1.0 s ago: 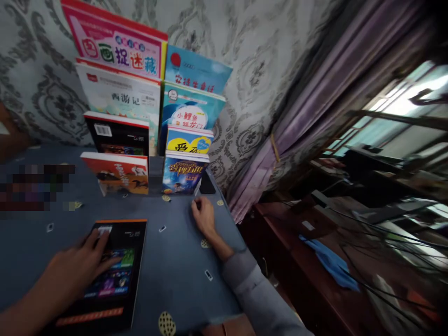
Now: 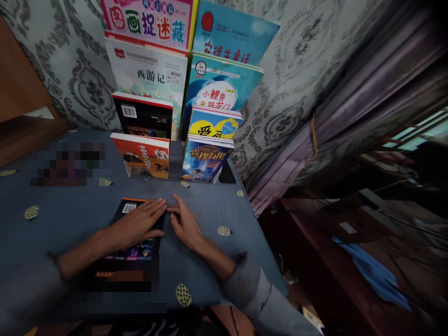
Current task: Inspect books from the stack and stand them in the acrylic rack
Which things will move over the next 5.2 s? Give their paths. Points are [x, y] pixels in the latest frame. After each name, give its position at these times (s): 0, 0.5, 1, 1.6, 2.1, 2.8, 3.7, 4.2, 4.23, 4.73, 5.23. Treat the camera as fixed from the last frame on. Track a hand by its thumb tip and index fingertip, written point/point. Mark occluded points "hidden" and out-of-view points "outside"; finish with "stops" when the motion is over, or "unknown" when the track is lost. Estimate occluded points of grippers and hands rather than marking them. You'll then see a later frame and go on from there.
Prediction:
black book with orange trim and colorful pictures: [132, 242] [132, 240] [132, 245] [153, 216] stops
left hand: [163, 233]/[168, 208] [160, 232]/[165, 214] [131, 224]/[135, 208] [146, 198]/[150, 190] [136, 192]/[144, 181] [141, 197]/[149, 189] [163, 252]/[183, 248] [120, 241]/[137, 223] [119, 242]/[136, 223] [121, 244]/[138, 226] [126, 234]/[139, 218]
right hand: [171, 216]/[171, 193] [167, 215]/[161, 199] [155, 233]/[153, 215] [164, 206]/[161, 194] [127, 232]/[119, 221] [171, 192]/[165, 185] [168, 194]/[164, 183] [122, 253]/[126, 220] [107, 273]/[115, 229] [150, 281]/[155, 236] [159, 268]/[155, 240]

